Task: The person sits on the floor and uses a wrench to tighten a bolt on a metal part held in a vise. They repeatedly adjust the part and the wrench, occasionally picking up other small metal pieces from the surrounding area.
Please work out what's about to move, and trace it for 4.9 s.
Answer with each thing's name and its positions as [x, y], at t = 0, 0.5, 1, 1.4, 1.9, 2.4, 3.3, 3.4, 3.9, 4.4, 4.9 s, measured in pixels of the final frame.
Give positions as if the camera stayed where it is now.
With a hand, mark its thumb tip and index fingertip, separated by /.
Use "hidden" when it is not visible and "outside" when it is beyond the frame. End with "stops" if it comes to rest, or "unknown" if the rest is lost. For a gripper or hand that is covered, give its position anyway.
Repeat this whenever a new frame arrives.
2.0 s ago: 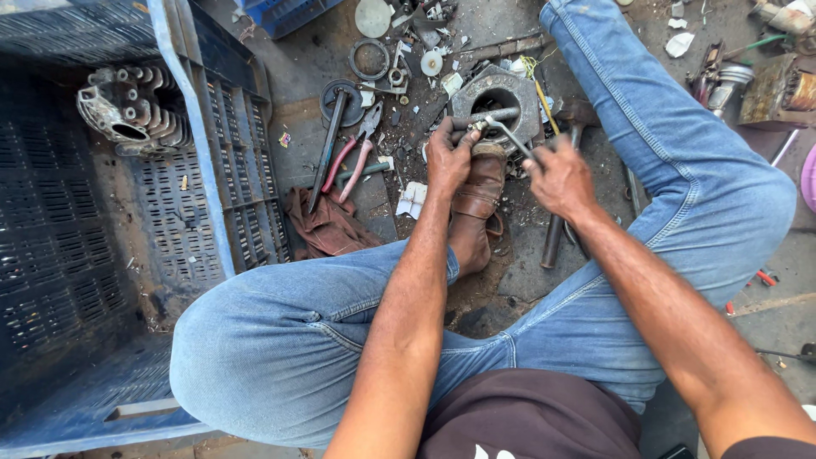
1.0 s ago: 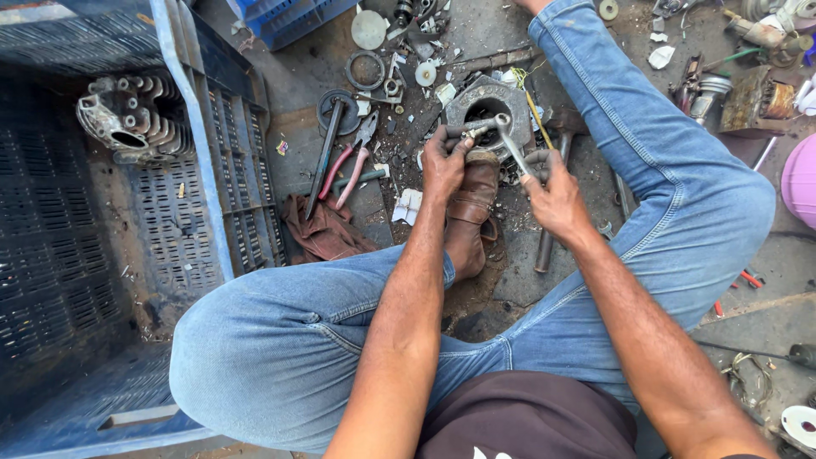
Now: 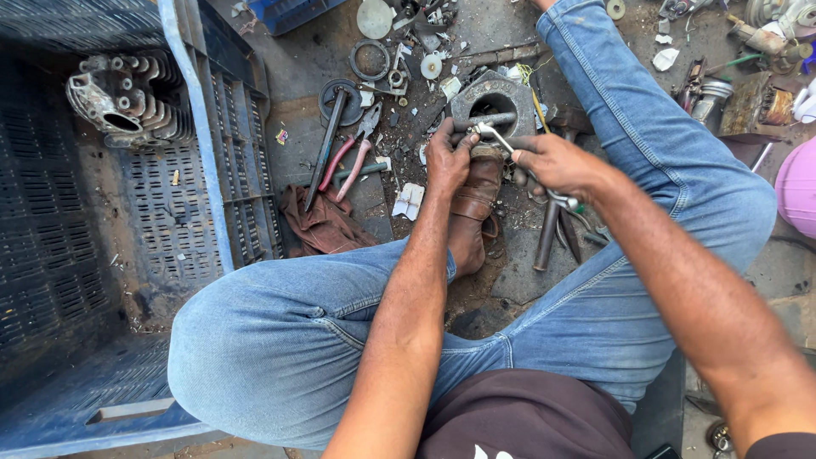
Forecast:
silver ring wrench: [525, 163] [521, 163] [517, 170] [510, 167] [524, 159] [511, 168] [512, 164] [511, 164] [502, 167] [528, 148] [537, 134]
right hand: [513, 156]/[502, 144] [512, 164]/[504, 132] [511, 185]/[508, 150] [512, 183]/[512, 147] [526, 172]/[517, 147] [512, 185]/[511, 153] [515, 177]/[511, 148] [513, 177]/[510, 149] [508, 181]/[505, 148] [528, 174]/[531, 141] [554, 146]/[529, 123]

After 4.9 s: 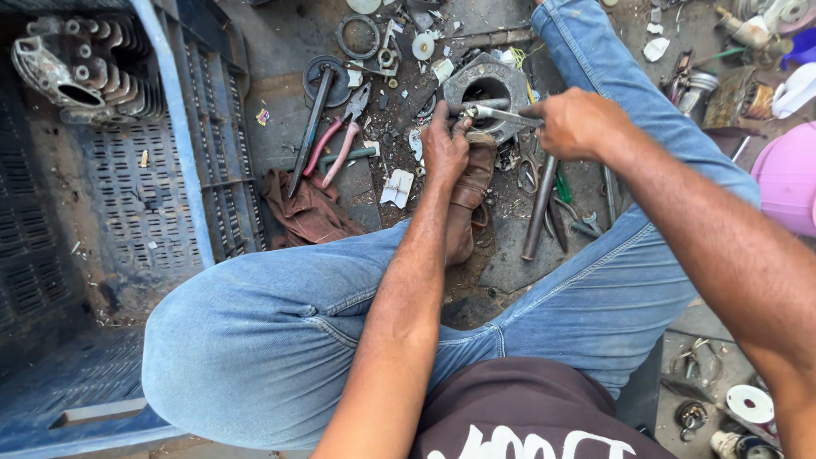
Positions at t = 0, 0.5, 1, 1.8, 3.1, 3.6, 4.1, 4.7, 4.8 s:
silver ring wrench: [530, 121] [511, 75] [515, 86] [508, 146] [502, 145] [534, 133] [533, 103] [531, 114] [518, 145]
right hand: [547, 134]/[523, 110] [527, 80]/[529, 55] [541, 80]/[543, 74] [527, 187]/[520, 145] [509, 165]/[515, 155] [539, 151]/[549, 140] [547, 108]/[560, 90] [551, 127]/[569, 120] [525, 168]/[543, 163]

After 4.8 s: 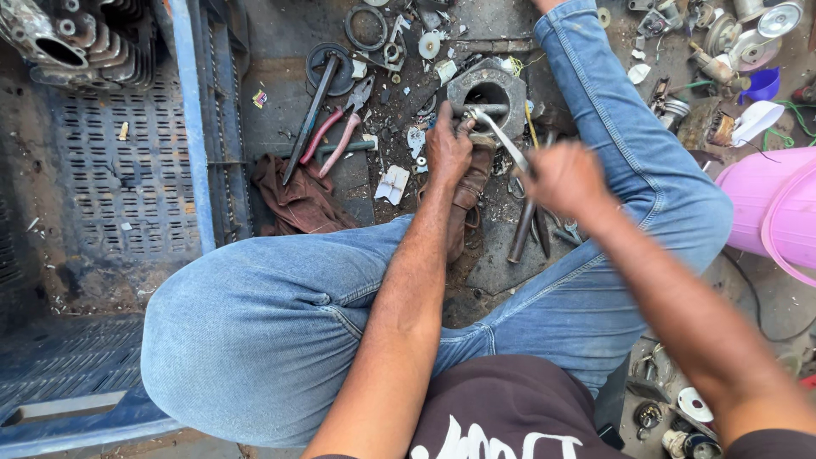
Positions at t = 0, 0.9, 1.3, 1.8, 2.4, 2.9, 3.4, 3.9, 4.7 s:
silver ring wrench: [514, 150] [529, 116] [512, 155] [503, 159] [513, 154] [509, 168] [521, 155] [520, 147] [518, 133]
right hand: [520, 173]/[536, 170] [537, 126]/[549, 118] [517, 178]/[527, 170] [507, 183]/[520, 182] [493, 193]/[503, 183] [498, 171]/[511, 176] [516, 166]/[523, 165] [522, 154]/[520, 143] [533, 141]/[529, 144]

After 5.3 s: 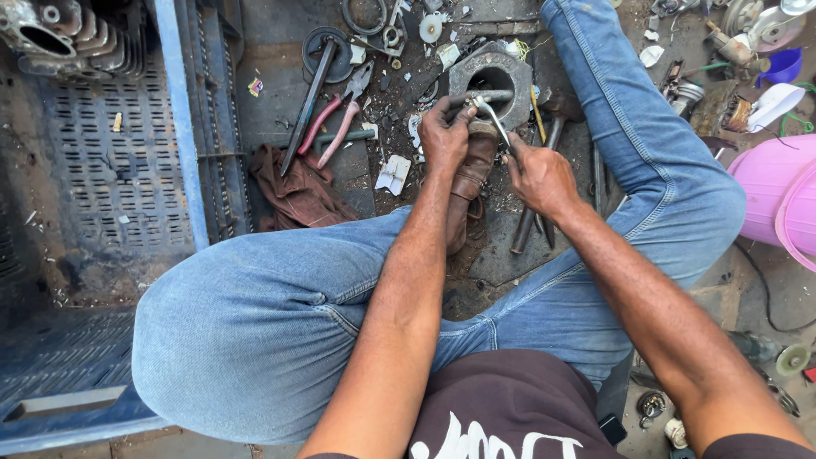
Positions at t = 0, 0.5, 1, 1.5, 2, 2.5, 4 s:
silver ring wrench: [507, 142] [508, 140] [526, 129] [553, 170] [526, 132] [516, 155] [509, 141]
right hand: [508, 160]/[510, 132] [509, 151]/[512, 132] [523, 141]/[535, 142] [567, 160]/[546, 153] [532, 146]/[527, 135] [509, 142]/[502, 146] [503, 142]/[506, 139]

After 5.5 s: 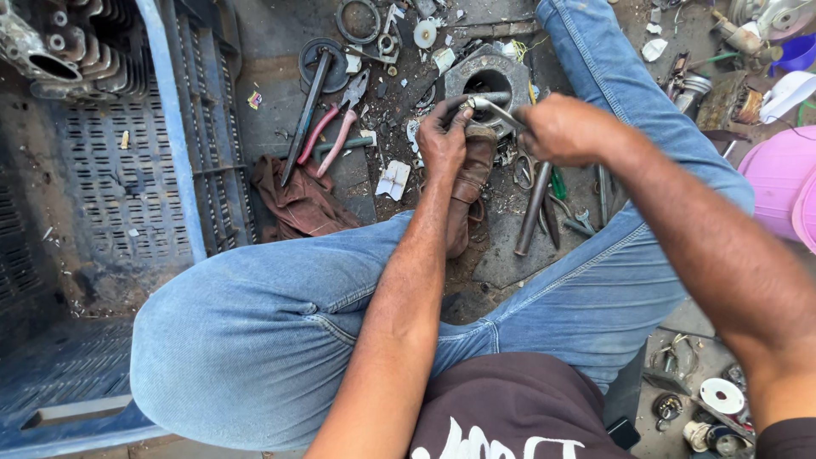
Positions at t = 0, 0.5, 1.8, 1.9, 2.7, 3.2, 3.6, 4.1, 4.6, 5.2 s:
silver ring wrench: [523, 128] [531, 114] [531, 100] [530, 93] [527, 110] [530, 120] [531, 101] [529, 135] [531, 117] [524, 123]
left hand: [469, 112]/[465, 99] [469, 97]/[467, 81] [466, 105]/[465, 89] [465, 105]/[465, 89] [469, 106]/[469, 89] [470, 105]/[470, 89] stops
right hand: [526, 139]/[526, 130] [530, 125]/[533, 110] [533, 108]/[520, 92] [537, 101]/[523, 89] [537, 130]/[527, 106] [543, 133]/[529, 110] [541, 108]/[514, 87] [523, 149]/[526, 116] [534, 133]/[527, 109] [544, 145]/[540, 130]

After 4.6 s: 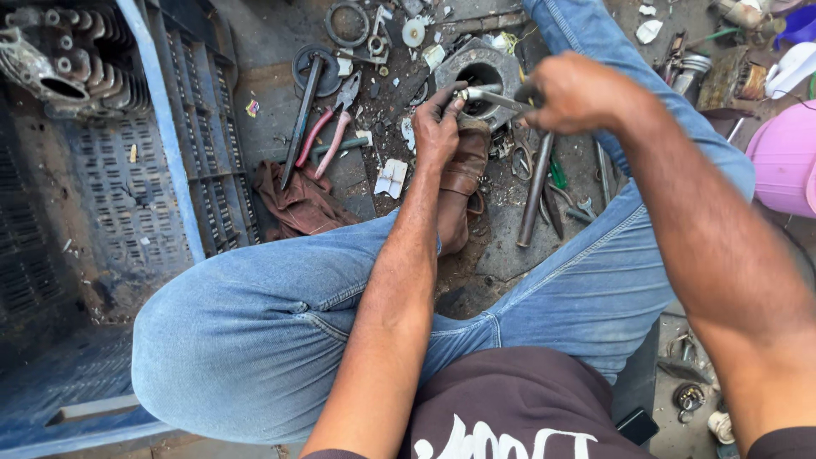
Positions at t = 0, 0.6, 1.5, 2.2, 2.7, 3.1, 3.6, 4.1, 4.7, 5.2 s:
silver ring wrench: [523, 107] [516, 114] [507, 127] [494, 140] [503, 135] [523, 109] [513, 77] [512, 111] [492, 140] [516, 115]
right hand: [525, 123]/[518, 100] [536, 134]/[532, 120] [531, 160]/[521, 137] [509, 166]/[500, 143] [507, 162]/[511, 134] [527, 125]/[523, 106] [526, 83]/[526, 65] [543, 138]/[537, 119] [493, 167]/[501, 144] [527, 141]/[526, 119]

